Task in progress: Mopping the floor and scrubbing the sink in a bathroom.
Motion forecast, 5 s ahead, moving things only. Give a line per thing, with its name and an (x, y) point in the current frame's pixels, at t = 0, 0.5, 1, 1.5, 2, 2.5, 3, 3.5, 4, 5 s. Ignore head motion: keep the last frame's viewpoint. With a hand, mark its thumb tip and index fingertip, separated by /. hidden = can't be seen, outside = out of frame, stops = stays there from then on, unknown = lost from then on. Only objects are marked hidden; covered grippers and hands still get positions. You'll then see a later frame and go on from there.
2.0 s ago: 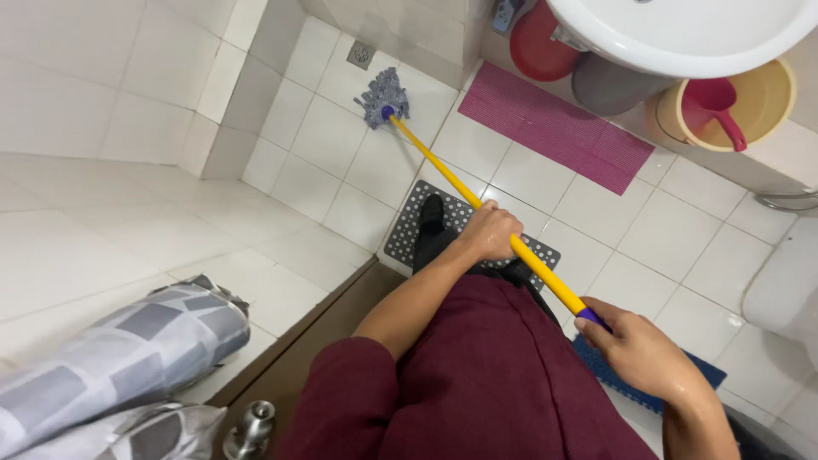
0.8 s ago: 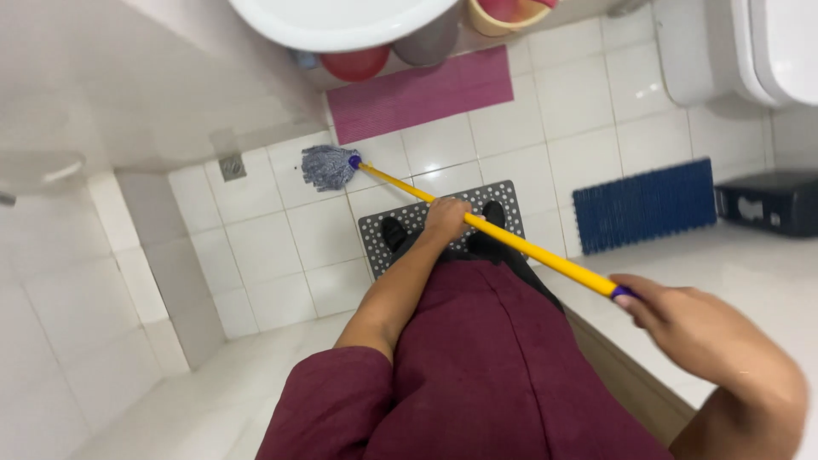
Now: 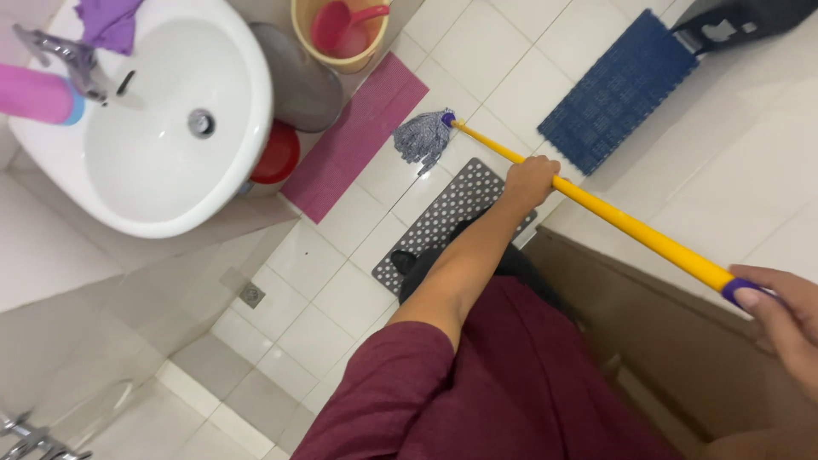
yellow-handled string mop: (565, 187) (597, 119) (631, 22) (583, 105) (614, 157) (604, 145) (645, 141) (605, 36) (580, 226) (656, 126)
left hand: (561, 175)/(554, 173) (569, 114)/(571, 117) (607, 39)/(602, 36) (582, 131)/(570, 117) (617, 170)/(603, 155) (591, 158)/(594, 152) (623, 157)/(624, 151) (591, 118)/(589, 82) (553, 296)/(563, 279) (593, 180)/(635, 174)
right hand: (741, 290)/(732, 267) (781, 195)/(764, 190) (816, 134)/(794, 132) (725, 218)/(697, 223) (745, 308)/(740, 314) (713, 284)/(710, 293) (756, 280)/(750, 283) (637, 170)/(627, 166) (571, 394)/(554, 389) (623, 220)/(627, 211)

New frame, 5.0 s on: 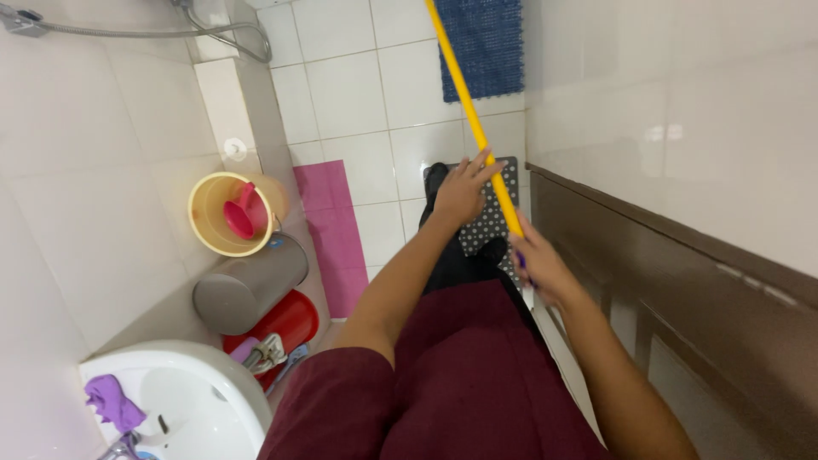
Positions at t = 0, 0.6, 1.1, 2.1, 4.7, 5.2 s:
yellow-handled string mop: (473, 121) (464, 141) (471, 46) (466, 106) (343, 123) (468, 114)
dark blue floor mat: (484, 38) (484, 38) (484, 38) (484, 38) (473, 93) (496, 77)
left hand: (477, 195)/(502, 163) (504, 190)/(479, 153) (505, 136)/(501, 94) (477, 191)/(479, 152) (321, 191)/(323, 186) (477, 205)/(474, 186)
right hand: (512, 239)/(518, 211) (505, 260)/(495, 252) (505, 186)/(494, 180) (484, 233)/(483, 236) (467, 136)/(482, 125) (457, 215)/(472, 178)

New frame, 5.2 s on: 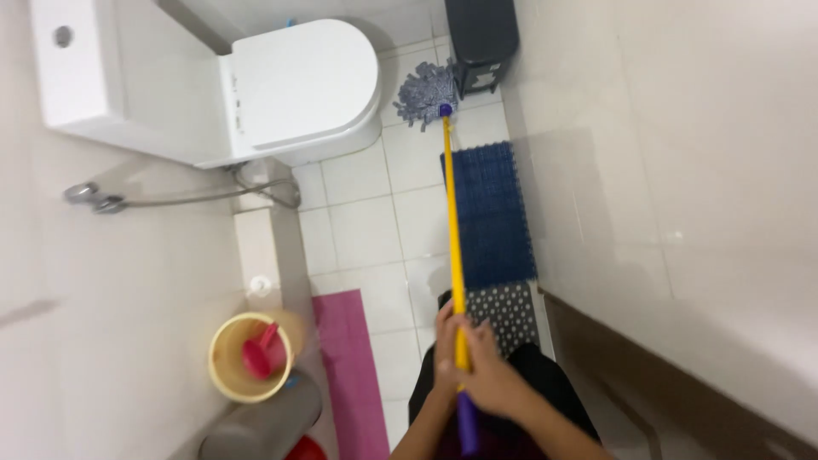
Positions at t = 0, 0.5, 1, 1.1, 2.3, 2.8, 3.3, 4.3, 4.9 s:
yellow-handled string mop: (455, 249) (549, 276) (545, 268) (524, 259) (547, 392) (438, 354) (563, 396) outside (469, 312)
left hand: (473, 337)/(468, 318) (577, 343)/(572, 301) (578, 326)/(564, 302) (564, 318)/(549, 295) (537, 359)/(534, 345) (440, 334)/(439, 322) (564, 364)/(549, 352) (479, 410)/(469, 406) (468, 314)/(453, 315)
right hand: (454, 354)/(466, 314) (591, 404)/(598, 363) (571, 401)/(569, 352) (557, 396)/(557, 332) outside outside/(597, 445) outside outside unknown

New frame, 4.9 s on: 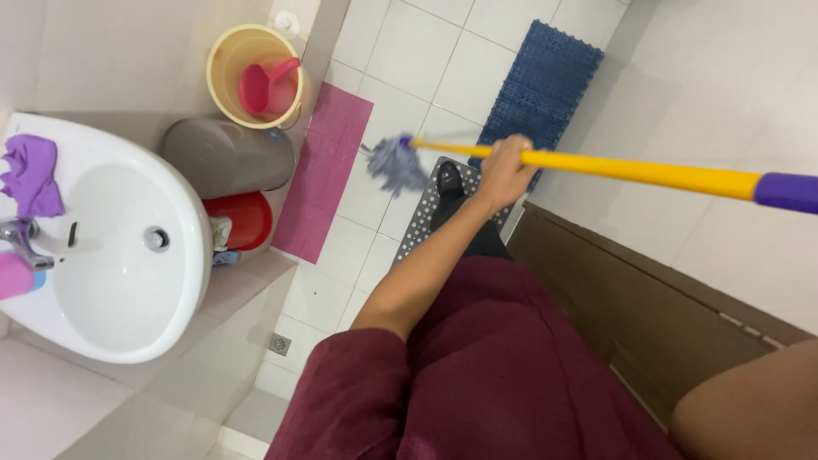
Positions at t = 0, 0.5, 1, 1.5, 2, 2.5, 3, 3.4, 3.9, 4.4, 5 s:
yellow-handled string mop: (543, 158) (516, 77) (391, 181) (504, 1) (460, 106) (398, 225) (480, 63) (412, 209) (464, 94) (487, 53) (406, 203)
left hand: (541, 159)/(527, 154) (509, 88)/(497, 82) (403, 184)/(393, 187) (505, 14)/(490, 13) (471, 105)/(459, 110) (414, 209)/(408, 210) (530, 16)/(519, 16) (429, 198)/(423, 196) (476, 88)/(469, 80) (548, 4)/(537, 8) (420, 191)/(413, 185)

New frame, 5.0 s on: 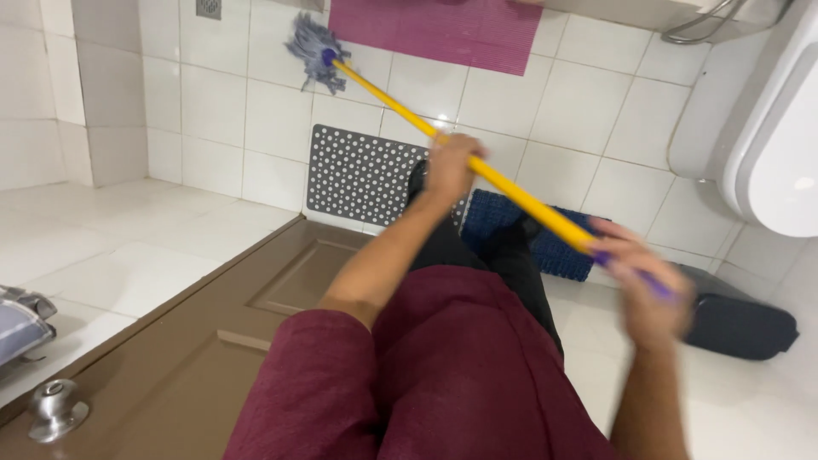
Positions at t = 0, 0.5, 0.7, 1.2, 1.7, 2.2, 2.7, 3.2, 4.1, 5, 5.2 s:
yellow-handled string mop: (476, 164) (615, 218) (596, 221) (478, 188) (593, 218) (388, 184) (318, 166) (308, 136) (113, 80) (162, 75) (133, 61)
left hand: (476, 166)/(483, 158) (668, 259)/(668, 250) (599, 226)/(601, 219) (475, 186)/(482, 180) (635, 253)/(641, 242) (400, 183)/(406, 170) (354, 165)/(350, 152) (349, 139)/(344, 131) (178, 99)/(166, 83) (252, 90)/(247, 93) (213, 94)/(205, 72)
right hand: (619, 276)/(610, 277) outside outside/(806, 321) (608, 261)/(601, 262) outside (466, 242)/(460, 239) (361, 248)/(367, 255) (376, 247)/(353, 198) (142, 159)/(168, 148) (177, 159)/(194, 132) (171, 139)/(173, 109)

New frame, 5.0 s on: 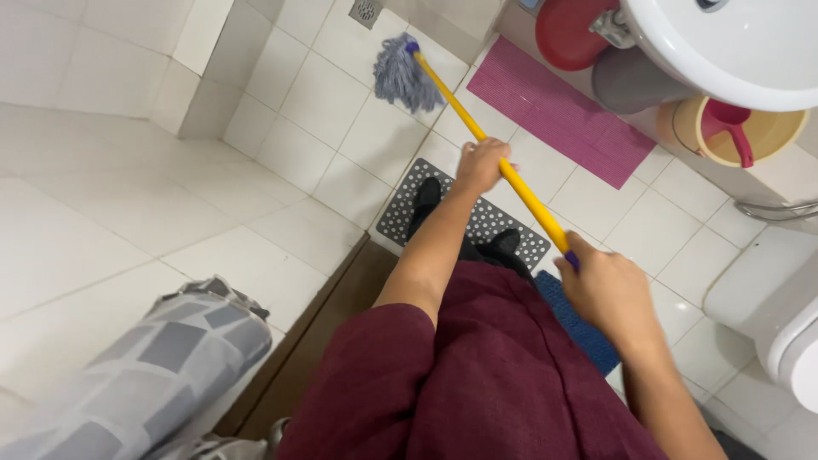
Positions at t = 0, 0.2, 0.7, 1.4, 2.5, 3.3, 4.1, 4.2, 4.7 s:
yellow-handled string mop: (483, 141) (436, 106) (367, 147) (511, 249) (486, 186) (587, 257) (635, 289) (627, 288) (657, 297)
left hand: (521, 169)/(508, 167) (461, 148)/(461, 126) (399, 188)/(398, 178) (568, 253)/(555, 256) (458, 143)/(474, 157) (522, 152)/(525, 163) (534, 88)/(528, 113) (537, 86)/(532, 107) (537, 42)/(574, 46)
right hand: (558, 261)/(570, 238) (494, 212)/(501, 184) (443, 242)/(435, 213) (672, 322)/(669, 300) (587, 360)/(588, 355) (689, 425)/(707, 429) (652, 319)/(667, 326) (644, 324)/(658, 329) (652, 345)/(666, 343)

